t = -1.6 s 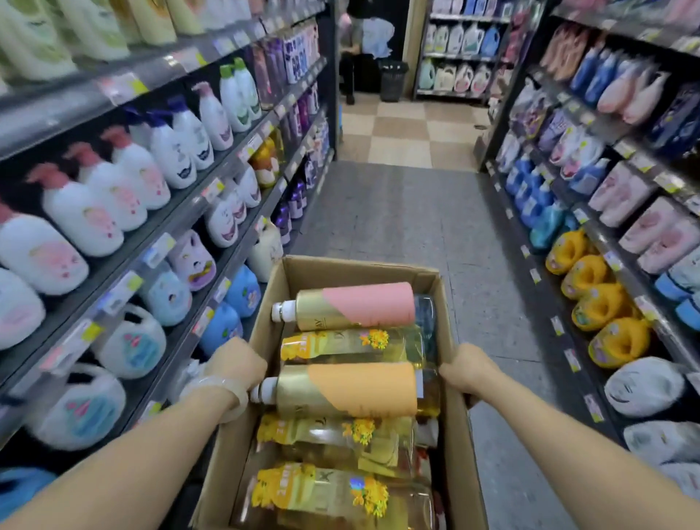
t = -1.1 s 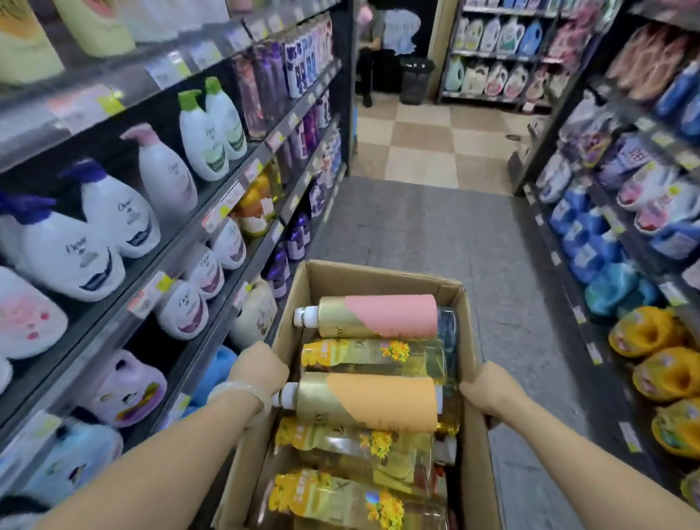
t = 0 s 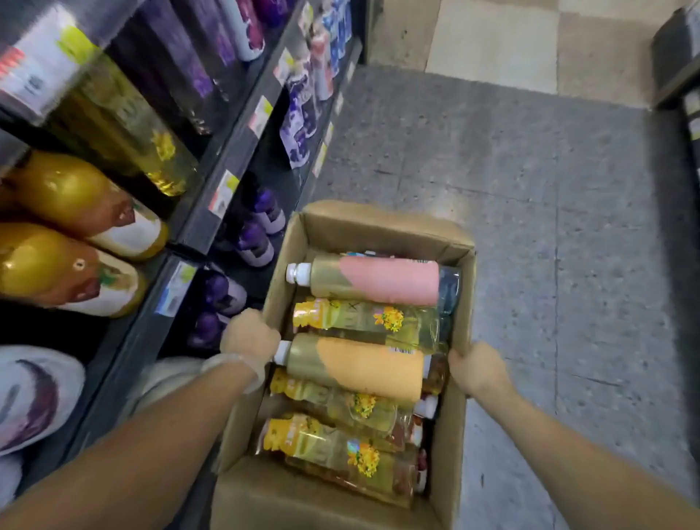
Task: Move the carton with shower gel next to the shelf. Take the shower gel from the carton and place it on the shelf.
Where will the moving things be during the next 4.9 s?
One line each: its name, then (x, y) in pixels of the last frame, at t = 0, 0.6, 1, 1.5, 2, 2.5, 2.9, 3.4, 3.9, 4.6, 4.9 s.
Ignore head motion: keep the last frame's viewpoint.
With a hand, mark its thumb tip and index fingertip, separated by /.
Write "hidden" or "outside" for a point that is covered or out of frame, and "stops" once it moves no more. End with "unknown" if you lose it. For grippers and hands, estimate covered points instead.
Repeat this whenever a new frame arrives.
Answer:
open cardboard carton: (352, 366) (339, 357) (341, 348) (329, 341) (329, 341) (329, 341) (329, 341) (329, 341) (329, 341) (329, 341) hidden
pink and gold Olay pump bottle: (372, 279) (372, 279) (372, 279) (372, 279) (372, 279) (331, 311) (340, 313) (353, 313) (333, 282) outside hidden
orange and gold Olay pump bottle: (353, 366) (353, 366) (353, 366) (353, 366) (353, 366) (327, 352) (330, 355) (337, 353) (314, 326) (14, 31) hidden
left hand: (264, 330)/(265, 336) (291, 333)/(291, 338) (295, 334)/(284, 335) (320, 344)/(298, 336) (338, 338)/(316, 354) (340, 344)/(327, 368) (332, 336)/(320, 375) (340, 341)/(325, 362) (323, 307)/(300, 326) outside unknown
right hand: (456, 351)/(458, 368) (393, 345)/(395, 355) (387, 346)/(395, 355) (377, 332)/(380, 326) (371, 294)/(372, 282) (339, 331)/(335, 300) (337, 332)/(338, 296) (348, 331)/(351, 308) (330, 302)/(325, 277) outside unknown

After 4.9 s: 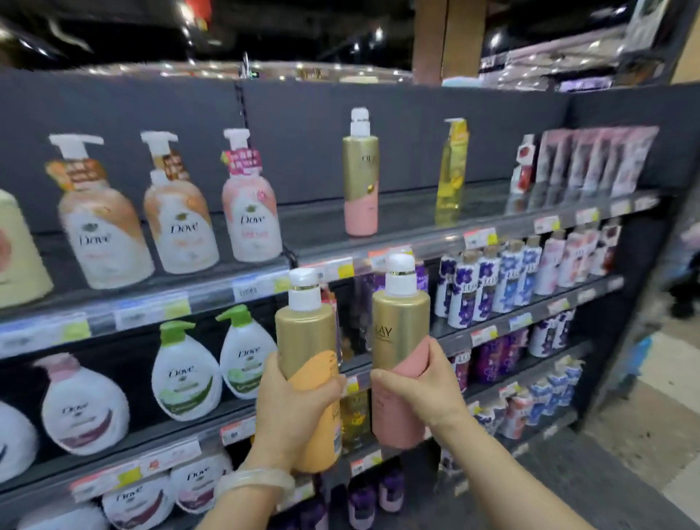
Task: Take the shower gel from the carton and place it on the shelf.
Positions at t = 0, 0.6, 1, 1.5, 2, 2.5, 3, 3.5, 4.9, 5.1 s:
pink and gold Olay pump bottle: (399, 361) (476, 265) (476, 257) (456, 223) (423, 157) (408, 180) (402, 181) stops
orange and gold Olay pump bottle: (310, 380) (376, 300) (389, 280) (382, 263) (370, 240) (374, 231) (377, 232) (368, 232) (315, 192) (315, 192)
left hand: (346, 379)/(310, 351) (416, 288)/(370, 270) (424, 266)/(389, 247) (413, 253)/(384, 237) (398, 229)/(364, 211) (407, 220)/(363, 210) (408, 221)/(370, 211) (391, 224)/(368, 209) (339, 183)/(304, 172) (342, 186)/(301, 171)
right hand: (368, 379)/(395, 347) (455, 282)/(464, 249) (458, 273)/(458, 243) (440, 233)/(442, 209) (409, 163)/(415, 150) (394, 189)/(403, 171) (390, 210)/(411, 188) (391, 214)/(410, 196) (400, 215)/(409, 185) (400, 215)/(409, 184)

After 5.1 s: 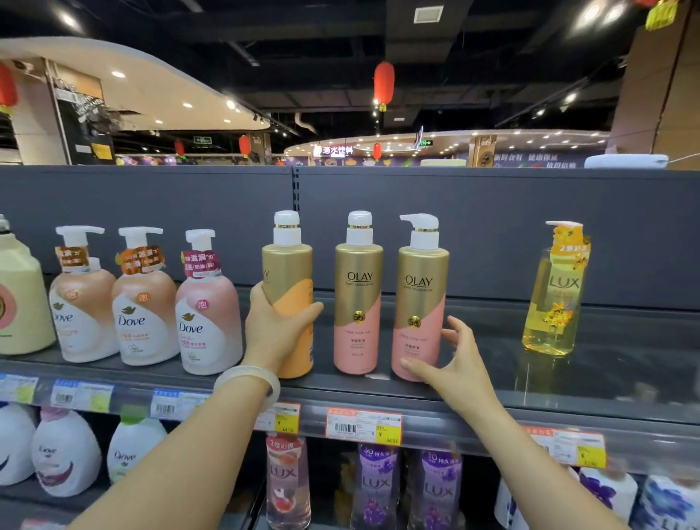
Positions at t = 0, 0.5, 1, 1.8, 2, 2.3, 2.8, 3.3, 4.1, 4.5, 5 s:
left hand: (319, 304)/(276, 277) (320, 337)/(276, 312) (315, 346)/(290, 315) (314, 349)/(288, 318) (314, 350)/(288, 318) (317, 358)/(287, 324) (314, 356)/(284, 320) (314, 346)/(272, 309) (374, 350)/(341, 331) (374, 354)/(340, 330) (312, 336)/(278, 315)
right hand: (401, 362)/(443, 313) (402, 361)/(441, 315) (399, 361)/(433, 317) (404, 359)/(429, 327) (399, 360)/(430, 324) (394, 362)/(429, 331) (397, 362)/(430, 329) (397, 363)/(430, 328) (393, 359)/(427, 328) stops

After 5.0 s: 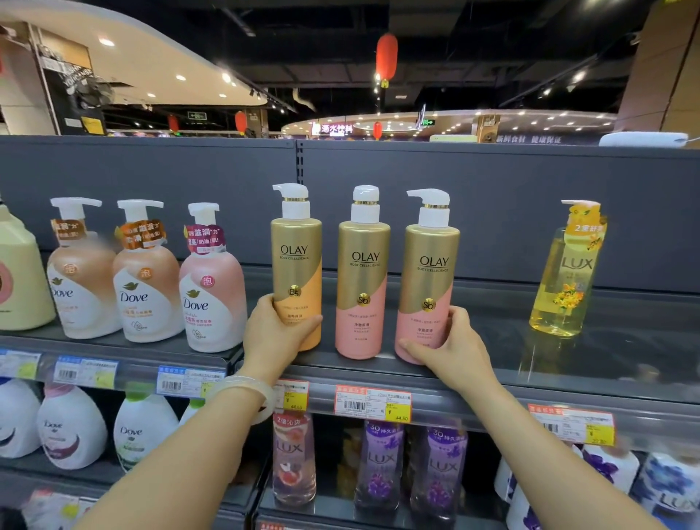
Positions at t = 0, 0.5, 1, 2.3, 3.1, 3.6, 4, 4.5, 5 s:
left hand: (320, 315)/(284, 293) (320, 320)/(280, 294) (282, 456)/(254, 401) outside outside outside outside outside outside
right hand: (399, 344)/(434, 312) (399, 345)/(434, 312) (317, 448)/(333, 400) outside outside outside outside outside outside

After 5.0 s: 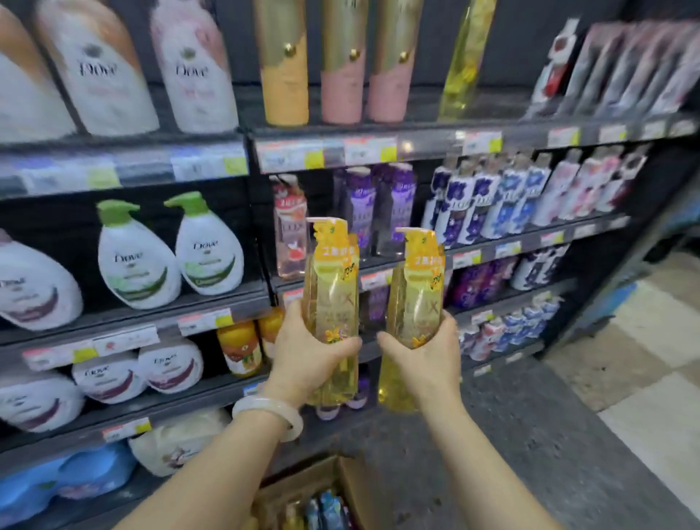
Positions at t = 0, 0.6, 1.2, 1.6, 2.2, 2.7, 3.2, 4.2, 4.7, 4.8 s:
yellow Lux pump bottle: (412, 322) outside (635, 63) (576, 17) (547, 32) (523, 40) (496, 47) (512, 34) stops
yellow Lux pump bottle: (331, 314) (594, 189) (548, 63) (470, 22) (437, 42) (432, 49) (429, 51) (444, 44) (474, 31) (474, 31)
left hand: (362, 337)/(324, 297) (643, 213)/(592, 169) (577, 83)/(546, 48) (493, 40)/(465, 13) (454, 61)/(430, 39) (448, 73)/(427, 55) (442, 83)/(415, 64) (457, 90)/(413, 50) (475, 93)/(453, 63) (477, 101)/(454, 69)
right hand: (376, 330)/(427, 306) (672, 189)/outside (596, 75)/(620, 57) (539, 38)/(569, 15) (517, 49)/(536, 29) (491, 57)/(516, 37) (467, 64)/(491, 47) (473, 76)/(510, 35) (478, 99)/(497, 59) (479, 106)/(495, 64)

